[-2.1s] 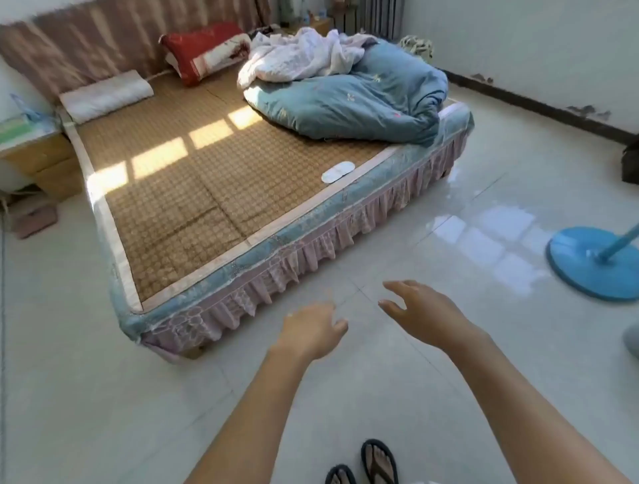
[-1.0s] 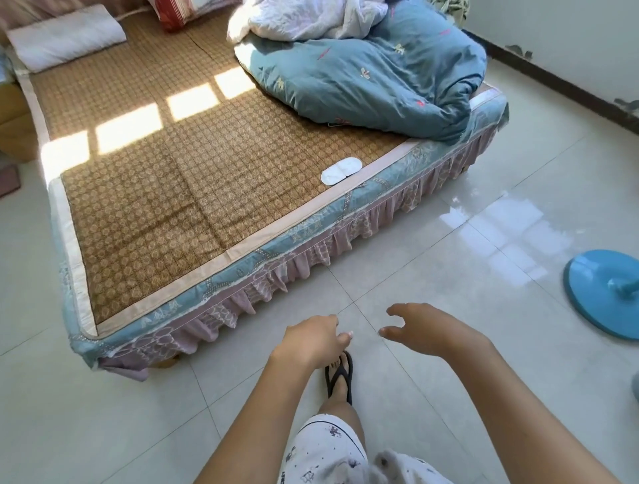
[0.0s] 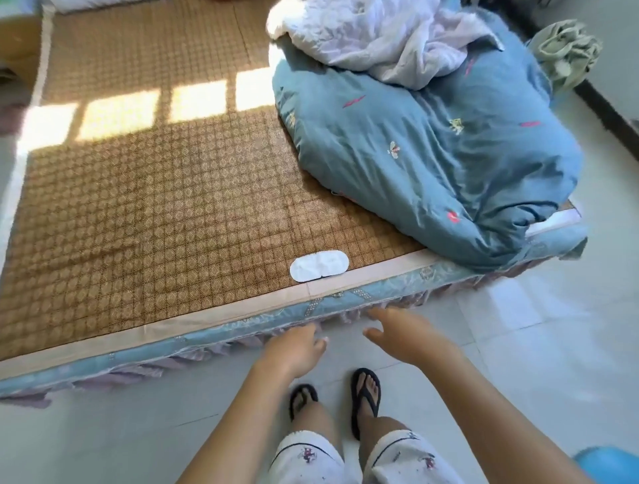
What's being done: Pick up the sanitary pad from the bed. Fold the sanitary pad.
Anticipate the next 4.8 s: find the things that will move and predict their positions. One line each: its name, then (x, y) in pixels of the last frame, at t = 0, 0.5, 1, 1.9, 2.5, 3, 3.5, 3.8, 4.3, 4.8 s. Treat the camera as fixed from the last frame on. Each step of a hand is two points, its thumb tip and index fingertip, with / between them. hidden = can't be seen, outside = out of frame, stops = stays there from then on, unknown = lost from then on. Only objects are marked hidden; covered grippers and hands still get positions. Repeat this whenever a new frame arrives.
white sanitary pad with colorful patterned back: (319, 265) (319, 265) (322, 265) (257, 309) outside outside outside outside outside outside
left hand: (325, 333)/(316, 330) (309, 269)/(296, 272) (310, 268)/(297, 269) (249, 307)/(248, 299) outside outside outside outside outside outside
right hand: (363, 323)/(364, 308) (335, 276)/(336, 270) (333, 276)/(334, 271) (301, 281)/(296, 267) outside outside outside outside outside outside

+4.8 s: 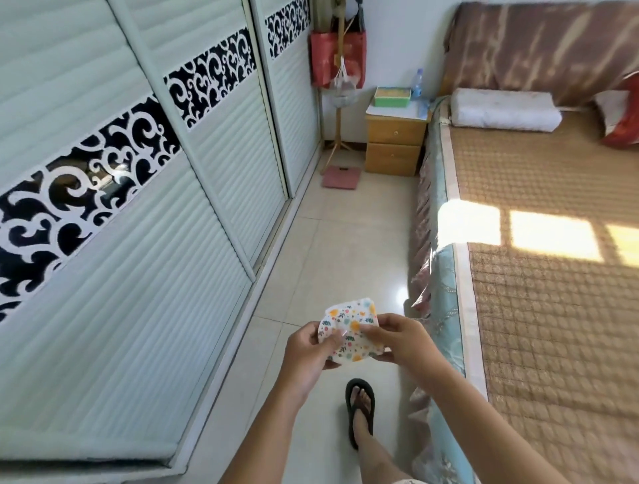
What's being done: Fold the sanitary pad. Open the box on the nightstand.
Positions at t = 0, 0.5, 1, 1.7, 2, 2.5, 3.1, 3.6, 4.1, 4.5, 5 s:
white sanitary pad with colorful patterned back: (350, 330) (343, 188) (338, 129) (373, 79) (381, 70) (388, 54) (398, 61) (389, 94) (384, 110) (383, 108) (375, 106)
left hand: (343, 323)/(341, 322) (337, 186)/(336, 186) (334, 125)/(333, 125) (369, 79)/(370, 78) (377, 67)/(377, 67) (386, 53)/(386, 53) (396, 61)/(396, 60) (386, 92)/(385, 95) (381, 109)/(380, 111) (380, 107)/(380, 109) (373, 104)/(371, 107)
right hand: (358, 322)/(361, 322) (368, 189)/(371, 194) (358, 136)/(364, 142) (389, 85)/(393, 91) (395, 73)/(398, 79) (405, 57)/(407, 64) (414, 61)/(412, 66) (407, 94)/(410, 98) (411, 100)/(411, 102) (410, 95)/(410, 96) (409, 87)/(408, 90)

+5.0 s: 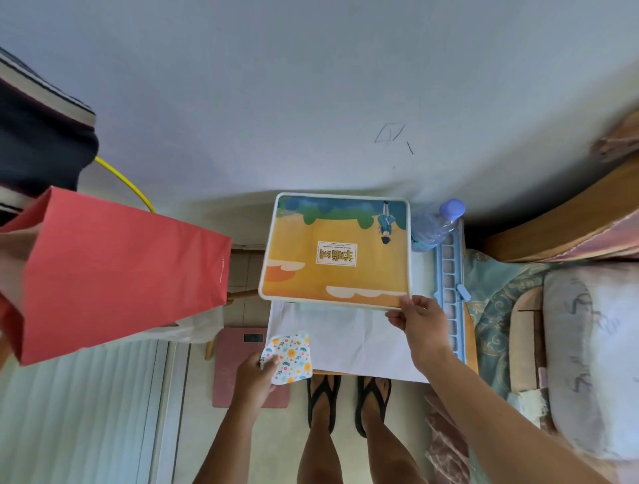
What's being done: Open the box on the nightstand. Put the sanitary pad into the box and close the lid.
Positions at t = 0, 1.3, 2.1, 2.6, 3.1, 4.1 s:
white sanitary pad with colorful patterned back: (288, 358) (338, 263) hidden hidden hidden hidden
yellow and blue illustrated box lid: (337, 250) (458, 351) (353, 285) (342, 259) stops
left hand: (278, 356)/(277, 356) (326, 268)/(321, 262) (284, 318)/(282, 315) (281, 293)/(272, 295) (280, 285)/(280, 291) (288, 289)/(282, 293)
right hand: (408, 296)/(406, 299) (533, 439)/(537, 431) (420, 334)/(424, 337) (406, 297)/(408, 303) (400, 288)/(405, 298) (400, 293)/(413, 302)

